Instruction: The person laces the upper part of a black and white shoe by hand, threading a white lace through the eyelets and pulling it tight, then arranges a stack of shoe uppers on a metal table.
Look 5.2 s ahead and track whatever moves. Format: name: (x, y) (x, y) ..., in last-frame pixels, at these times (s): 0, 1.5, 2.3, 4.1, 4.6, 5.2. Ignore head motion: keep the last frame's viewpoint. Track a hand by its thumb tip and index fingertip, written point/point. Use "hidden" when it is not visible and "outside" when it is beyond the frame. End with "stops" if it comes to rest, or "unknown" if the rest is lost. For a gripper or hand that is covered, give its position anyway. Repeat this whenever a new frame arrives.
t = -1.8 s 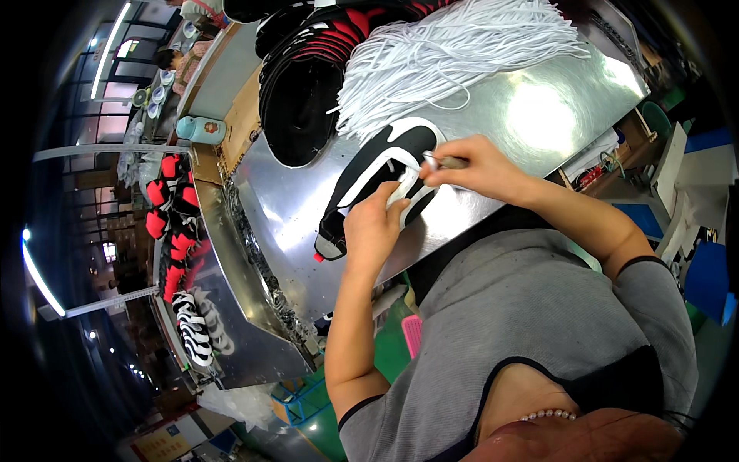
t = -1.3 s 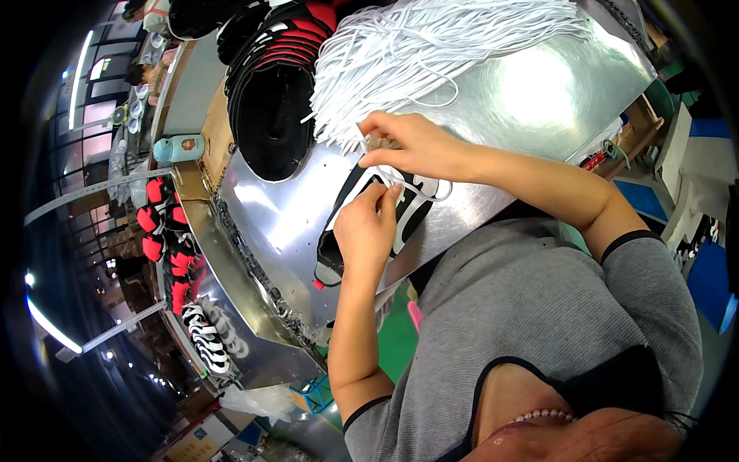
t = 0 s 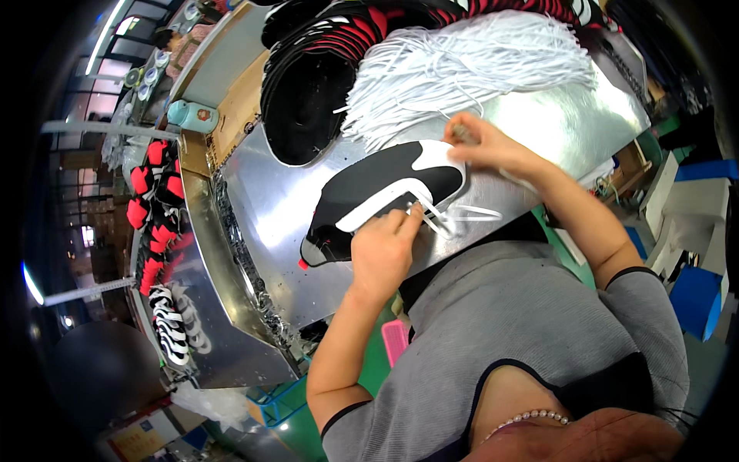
black and white shoe upper: (381, 194) (407, 187) (402, 172) (400, 192) (405, 184) (403, 174)
white shoelace: (445, 217) (315, 237) (428, 162) (428, 192) (430, 175) (428, 173)
small lacing hook tool: (461, 132) (482, 137) (458, 139) hidden hidden hidden
left hand: (409, 232)/(414, 209) (217, 287)/(218, 289) (384, 172)/(384, 170) (414, 183)/(409, 178) (418, 209)/(412, 206) (419, 199)/(406, 196)
right hand: (450, 155)/(452, 135) (465, 147)/(470, 137) (431, 150)/(430, 147) (415, 150)/(411, 142) (432, 133)/(421, 125) (444, 199)/(446, 191)

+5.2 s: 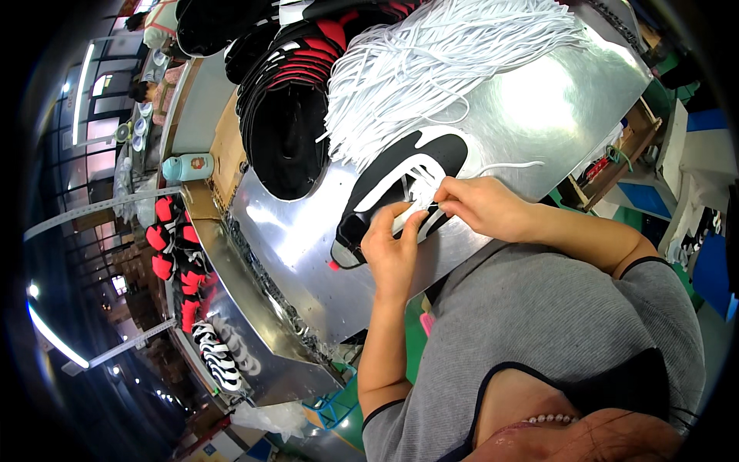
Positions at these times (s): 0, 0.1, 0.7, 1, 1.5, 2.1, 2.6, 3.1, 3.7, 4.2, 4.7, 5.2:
black and white shoe upper: (398, 191) (399, 194) (402, 200) (399, 213) (408, 219) (412, 207) (414, 198) (392, 183) (403, 179) (397, 172) (405, 184) (415, 180)
white shoelace: (424, 185) (422, 185) (427, 215) (427, 204) (433, 214) (425, 217) (427, 194) (409, 174) (418, 177) (411, 169) (431, 182) (431, 174)
small lacing hook tool: hidden (428, 203) (424, 205) (422, 197) (419, 180) (441, 173) (459, 169) (470, 198) (481, 234) (471, 207) (449, 165) (472, 191)
left hand: (420, 212)/(407, 211) (424, 211)/(412, 208) (431, 228)/(426, 227) (435, 231)/(427, 231) (414, 205)/(387, 199) (416, 215)/(394, 198) (387, 212)/(371, 195) (404, 203)/(392, 202) (412, 208)/(402, 199) (405, 212)/(399, 199) (440, 203)/(422, 189) (440, 195)/(423, 195)
right hand: (445, 209)/(446, 200) (435, 206)/(436, 195) (434, 211)/(431, 203) (411, 174)/(395, 161) (410, 195)/(404, 186) (423, 208)/(418, 191) (455, 195)/(457, 171) (493, 252)/(487, 245) (467, 248)/(469, 250) (461, 236)/(461, 230) (434, 176)/(438, 166) (466, 195)/(469, 182)

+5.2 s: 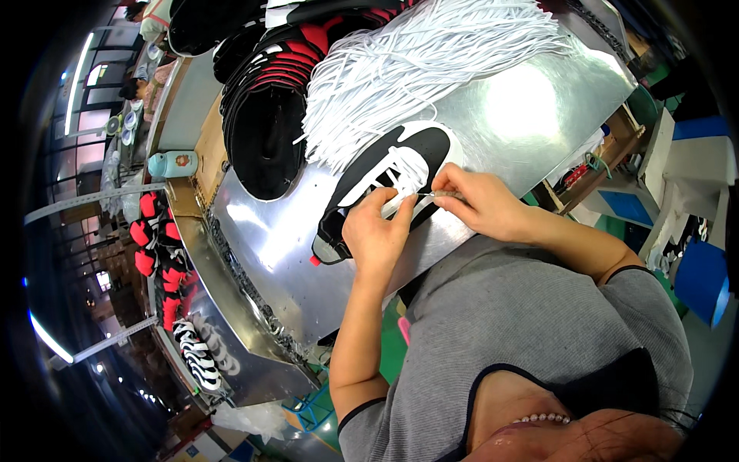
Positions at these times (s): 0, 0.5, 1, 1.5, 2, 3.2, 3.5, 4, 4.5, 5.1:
black and white shoe upper: (387, 182) (386, 193) (374, 202) (384, 209) (379, 228) (373, 221) (384, 215) (379, 209) stops
white shoelace: (402, 177) (405, 185) (387, 220) (387, 228) (395, 214) (390, 211) (393, 204) (390, 206) (398, 201) (386, 198)
small lacing hook tool: (442, 194) (416, 206) (389, 219) (394, 196) (400, 171) (406, 159) (406, 169) (430, 182) (454, 195) (418, 196)
left hand: (411, 197)/(395, 197) (418, 208)/(405, 206) (406, 226)/(403, 224) (416, 227)/(410, 225) (385, 205)/(360, 193) (379, 214)/(356, 201) (384, 211)/(357, 197) (373, 199)/(362, 184) (391, 240)/(365, 222) (401, 218)/(382, 216)
right hand: (436, 198)/(440, 185) (421, 193)/(427, 184) (420, 211)/(401, 202) (372, 115)/(356, 105) (389, 191)/(386, 181) (408, 179)/(407, 167) (398, 181)/(397, 171) (409, 236)/(406, 236) (433, 211)/(436, 209) (405, 208)/(407, 195)

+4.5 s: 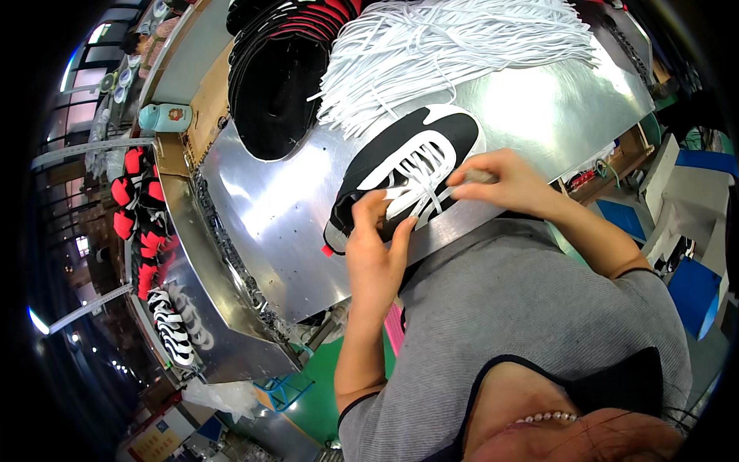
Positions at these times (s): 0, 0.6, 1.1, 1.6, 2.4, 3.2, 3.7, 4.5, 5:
black and white shoe upper: (406, 176) (402, 169) (403, 167) (411, 179) (411, 180) (207, 211) stops
white shoelace: (420, 173) (415, 163) (413, 158) (424, 174) (415, 173) (212, 212) (217, 208) stops
small lacing hook tool: (476, 177) (442, 172) (447, 162) (451, 154) (446, 168) (401, 200) (351, 237) (490, 306) (380, 199)
black and white shoe upper: hidden hidden hidden hidden hidden (285, 96) (275, 103) (295, 263) (355, 229)
white shoelace: hidden hidden hidden hidden hidden hidden (354, 157) (457, 172) (507, 172)
left hand: (405, 215)/(380, 193) (417, 194)/(396, 190) (425, 196)/(413, 181) (426, 222)/(409, 223) (367, 244)/(335, 227) (213, 162)/(205, 169) (264, 147)/(257, 155) (377, 101)/(375, 89) (328, 219)/(329, 216)
right hand: (453, 190)/(454, 189) (428, 183)/(429, 169) (430, 188)/(436, 180) (440, 165)/(440, 157) (438, 180)/(432, 168) (418, 126)/(412, 116) (343, 255)/(331, 241) (487, 336)/(472, 327) (369, 215)/(368, 212)

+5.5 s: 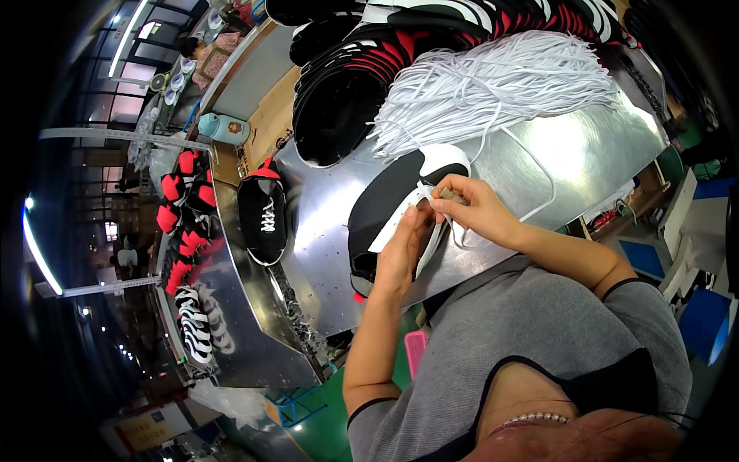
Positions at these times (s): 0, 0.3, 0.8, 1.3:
white shoelace: (537, 202) (542, 200) (469, 233) (454, 225)
left hand: (411, 207)/(433, 198) (425, 203)/(437, 195) stops
right hand: (436, 202)/(435, 204) (440, 208)/(443, 209) (448, 206)/(450, 197) (451, 201)/(449, 198)

